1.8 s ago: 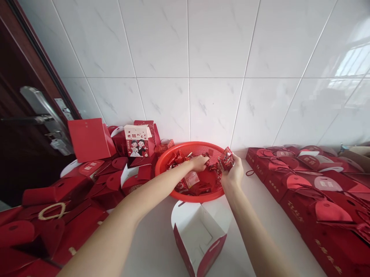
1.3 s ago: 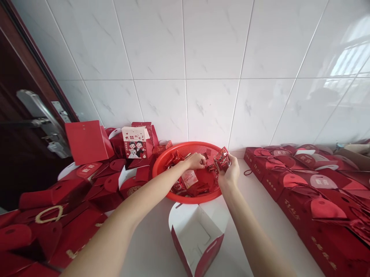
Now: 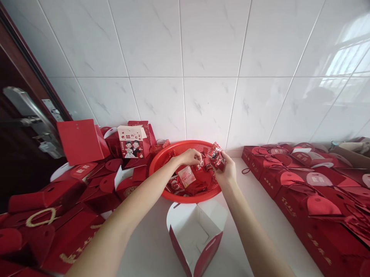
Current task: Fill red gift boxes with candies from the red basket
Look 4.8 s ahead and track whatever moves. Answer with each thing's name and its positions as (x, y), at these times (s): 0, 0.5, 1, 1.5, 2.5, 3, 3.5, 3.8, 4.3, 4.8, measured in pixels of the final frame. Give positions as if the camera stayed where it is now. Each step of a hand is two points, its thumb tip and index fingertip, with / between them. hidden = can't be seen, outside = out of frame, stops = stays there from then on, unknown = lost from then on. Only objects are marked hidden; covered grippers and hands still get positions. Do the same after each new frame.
handful of red wrapped candies: (216, 157) (223, 157) (223, 159) (224, 159) (223, 159) (221, 158) (222, 158) (220, 158) (213, 166) (209, 179)
red candy packet with white dots: hidden hidden hidden hidden hidden hidden hidden hidden (191, 165) (187, 178)
left hand: (197, 163)/(200, 165) (196, 162)/(202, 163) (210, 188)/(213, 181) (200, 167)/(204, 168) (204, 175)/(202, 171) (205, 161)/(198, 162) (206, 176)/(206, 172) (208, 169)/(206, 171) (201, 167)/(200, 157) (198, 186)/(192, 161)
right hand: (219, 151)/(220, 151) (226, 153)/(226, 153) (228, 156)/(226, 152) (228, 155)/(227, 153) (228, 154)/(226, 152) (226, 154)/(226, 153) (226, 154)/(227, 154) (224, 152)/(224, 152) (211, 146)/(210, 156) (199, 166)/(200, 167)

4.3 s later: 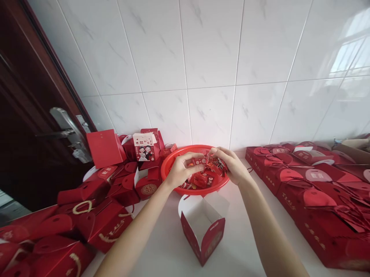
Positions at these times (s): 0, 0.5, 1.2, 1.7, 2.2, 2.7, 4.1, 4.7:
handful of red wrapped candies: (215, 163) (211, 173) (221, 177) (218, 183) (222, 183) (214, 193) (190, 179) (192, 182)
red candy packet with white dots: (197, 163) (193, 171) (200, 168) (196, 173) (203, 172) (200, 226) stops
left hand: (206, 165)/(204, 156) (203, 178)/(197, 159) (197, 172)/(199, 167) (191, 172)/(197, 162) (202, 178)/(200, 162) (197, 176)/(199, 170) (184, 172)/(188, 171) (180, 171)/(186, 170)
right hand: (213, 147)/(213, 155) (202, 161)/(204, 164) (207, 161)/(210, 168) (202, 170)/(211, 176) (206, 169)/(216, 181) (202, 183)/(209, 194) (191, 188)/(198, 191) (203, 180)/(203, 185)

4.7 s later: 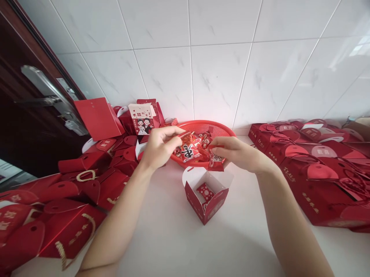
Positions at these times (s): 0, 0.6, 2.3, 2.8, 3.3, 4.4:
handful of red wrapped candies: (197, 152) (203, 154) (219, 183) (204, 192) (195, 187) (212, 192)
left hand: (183, 141)/(189, 141) (199, 148)/(205, 142) (191, 193)/(200, 186) unknown
right hand: (208, 151)/(207, 156) (202, 151)/(202, 154) (228, 177)/(220, 174) (212, 179)/(216, 186) (204, 193)/(208, 199) (230, 204)/(234, 190)

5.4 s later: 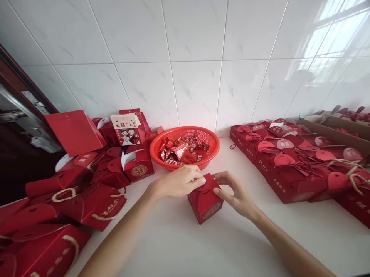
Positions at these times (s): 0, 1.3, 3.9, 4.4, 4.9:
red gift box with white interior: (205, 198) (213, 189) hidden hidden hidden
left hand: (207, 179)/(202, 190) (215, 186)/(209, 182) unknown
right hand: (214, 188)/(213, 181) (206, 197)/(212, 174) unknown

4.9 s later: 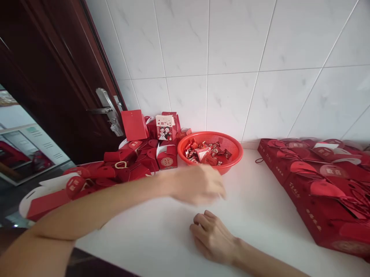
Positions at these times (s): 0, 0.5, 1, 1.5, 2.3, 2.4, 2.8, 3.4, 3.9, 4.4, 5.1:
red gift box with white interior: (167, 157) (167, 156) (182, 186) (205, 196) (203, 198) (204, 196) (205, 197) (206, 192) stops
left hand: (217, 201)/(222, 210) (164, 153)/(165, 155) (170, 174)/(180, 173) (188, 182)/(204, 180) (193, 188)/(201, 180) (194, 189)/(201, 179) (192, 193)/(194, 180) (194, 150)/(195, 151) (212, 163)/(208, 156) (217, 143)/(214, 145) (207, 168)/(217, 164)
right hand: (195, 224)/(195, 233) (203, 223)/(196, 226) (205, 198)/(198, 187) (230, 183)/(222, 179) (215, 219)/(214, 221) (214, 219)/(216, 219) (212, 220)/(216, 200) (227, 168)/(230, 173) (224, 172)/(231, 184) (224, 176)/(228, 185) (224, 177)/(230, 184)

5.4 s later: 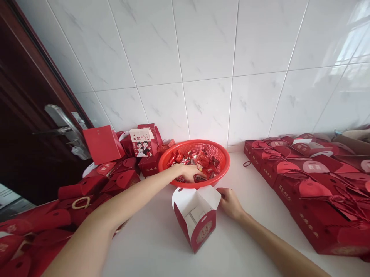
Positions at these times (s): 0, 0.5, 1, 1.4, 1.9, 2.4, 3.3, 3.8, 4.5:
left hand: (191, 186)/(206, 181) (202, 182)/(217, 175) (208, 176)/(211, 167) (197, 162)/(200, 160) (177, 184)/(186, 172) (184, 179)/(186, 175) (181, 182)/(179, 175) (186, 187)/(184, 179) (195, 162)/(194, 158)

